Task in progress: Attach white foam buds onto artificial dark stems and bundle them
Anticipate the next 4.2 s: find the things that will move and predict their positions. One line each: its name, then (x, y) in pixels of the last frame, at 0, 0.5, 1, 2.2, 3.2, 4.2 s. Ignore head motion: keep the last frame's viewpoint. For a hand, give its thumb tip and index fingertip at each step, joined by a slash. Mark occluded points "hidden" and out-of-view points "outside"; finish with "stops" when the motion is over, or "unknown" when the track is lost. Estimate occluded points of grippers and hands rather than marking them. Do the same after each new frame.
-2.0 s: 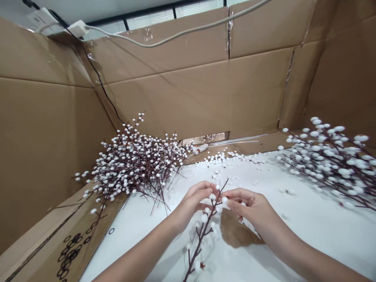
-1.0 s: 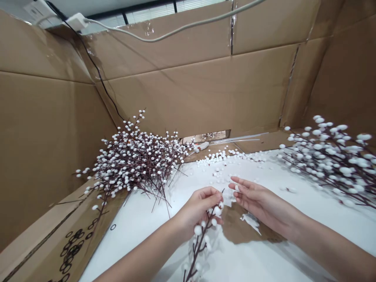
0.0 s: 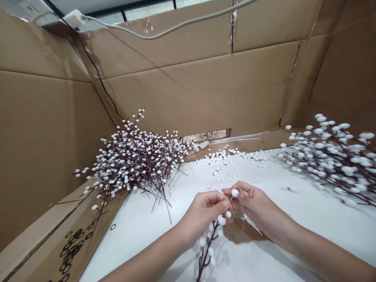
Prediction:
dark stem with white buds: (210, 239) (213, 238) (214, 242) (213, 241) (213, 247) (217, 254)
white foam bud: (235, 193) (237, 196) (237, 198) (233, 197) (233, 200) (241, 208)
left hand: (232, 201)/(232, 212) (236, 204)/(235, 214) (236, 203)/(237, 215) (232, 200)/(234, 211) (234, 207)/(237, 219) (239, 214)/(241, 224)
right hand: (237, 191)/(231, 194) (238, 198)/(234, 196) (235, 201)/(233, 198) (239, 196)/(233, 196) (231, 192)/(238, 207) (232, 191)/(239, 220)

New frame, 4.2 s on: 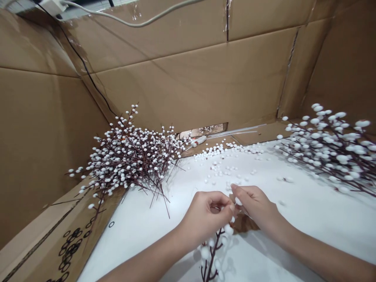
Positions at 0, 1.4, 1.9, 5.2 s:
white foam bud: (238, 201) (231, 197) (229, 194) hidden
left hand: (236, 207)/(238, 216) (234, 198)/(228, 209) (229, 199)/(227, 207) (205, 196)/(197, 202)
right hand: (229, 184)/(236, 212) (228, 190)/(235, 206) (228, 194)/(225, 197) (337, 214)/(320, 208)

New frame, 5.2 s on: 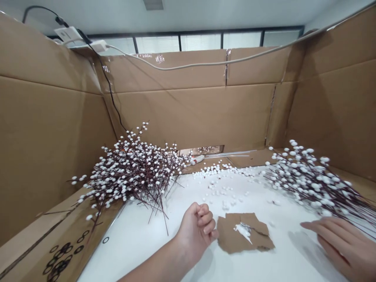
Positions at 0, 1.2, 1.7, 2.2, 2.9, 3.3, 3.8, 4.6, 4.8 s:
bunch of white-budded stems: hidden hidden hidden (277, 186) (200, 185) (209, 185) (211, 185) (204, 181) (197, 182)
dark stem with white buds: hidden hidden hidden hidden hidden (288, 172) (214, 181) hidden hidden
right hand: (316, 235)/(303, 230) (328, 235)/(313, 234) (359, 229)/(350, 223) (323, 222)/(309, 218) (329, 208)/(326, 207) (306, 186)/(310, 198) (221, 198)/(220, 209) (246, 198)/(245, 195) (323, 194)/(319, 190)

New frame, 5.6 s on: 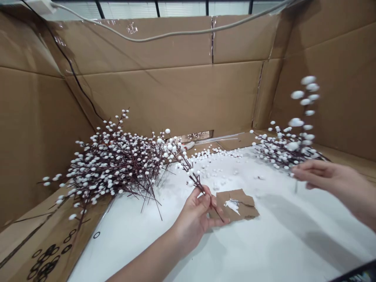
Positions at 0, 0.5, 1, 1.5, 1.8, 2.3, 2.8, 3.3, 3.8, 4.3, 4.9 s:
bunch of white-budded stems: (189, 168) (198, 167) (195, 167) (196, 167) (197, 171) (203, 175) (202, 175) (201, 171) (199, 174) (200, 166) (207, 168)
dark stem with white buds: (303, 133) (201, 166) (198, 166) (200, 166) hidden hidden hidden hidden hidden hidden hidden
left hand: (211, 194)/(210, 197) (218, 199)/(218, 201) (218, 197)/(217, 200) (217, 197)/(218, 199) (216, 197)/(214, 199) (221, 202)/(217, 201) (219, 200)/(219, 201) (217, 198)/(214, 197) (220, 200)/(214, 201) (224, 205)/(224, 207) (230, 213)/(232, 222)
right hand: (290, 172)/(295, 176) (211, 202)/(215, 205) (208, 200)/(215, 205) (210, 198)/(214, 202) (211, 198)/(215, 204) (217, 201)/(222, 207) (218, 204)/(214, 199) (221, 231)/(212, 223) (222, 226)/(220, 226) (225, 221)/(218, 224) (229, 231)/(223, 227)

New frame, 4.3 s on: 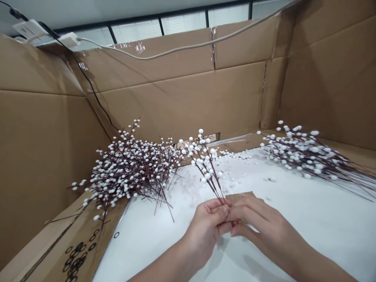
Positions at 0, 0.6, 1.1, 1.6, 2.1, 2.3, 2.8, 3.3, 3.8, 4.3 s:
bunch of white-budded stems: (207, 169) (215, 171) (209, 168) (209, 168) (210, 170) (211, 171) (212, 170) (217, 168) (217, 170) (210, 171)
dark stem with white buds: hidden hidden hidden (315, 143) (238, 155) (230, 163) (229, 160) (225, 163) (226, 164) (236, 156)
left hand: (232, 206)/(232, 208) (239, 214)/(242, 222) (237, 210)/(231, 217) (232, 203)/(230, 211) (235, 205)/(234, 218) (236, 206)/(238, 220) (235, 207)/(237, 223) (240, 211)/(241, 223) (240, 210)/(240, 223) (236, 207)/(236, 220)
right hand: (235, 222)/(228, 224) (239, 231)/(232, 227) (314, 165)/(312, 164) (323, 159)/(324, 168) (232, 204)/(241, 205) (223, 207)/(233, 210) (224, 203)/(235, 208) (225, 208)/(236, 213) (234, 204)/(235, 211) (230, 204)/(237, 215)

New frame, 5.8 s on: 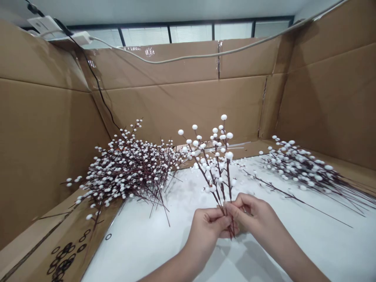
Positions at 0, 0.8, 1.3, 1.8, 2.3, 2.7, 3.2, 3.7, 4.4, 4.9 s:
bunch of white-budded stems: (215, 172) (216, 171) (219, 171) (215, 173) (212, 169) (210, 170) (206, 170) (204, 169) (218, 176) (226, 178)
dark stem with white buds: (228, 168) (221, 166) (222, 168) (222, 169) (219, 168) (218, 170) hidden hidden hidden hidden
dark stem with white buds: (288, 195) (288, 195) (288, 195) (288, 195) (288, 195) (288, 195) (288, 195) (288, 195) (238, 181) (234, 177)
left hand: (239, 216)/(237, 228) (239, 217)/(240, 229) (237, 227)/(239, 234) (241, 219)/(237, 227) (237, 214)/(235, 222) (236, 214)/(233, 220) (230, 206)/(224, 210) (226, 204)/(221, 207) (244, 223)/(236, 227) (247, 230)/(241, 235)
right hand: (226, 205)/(235, 219) (228, 207)/(232, 220) (225, 209)/(236, 223) (231, 208)/(239, 220) (222, 201)/(230, 213) (221, 200)/(226, 209) (253, 213)/(255, 224) (296, 198)/(294, 195) (234, 207)/(235, 209) (237, 206)/(234, 205)

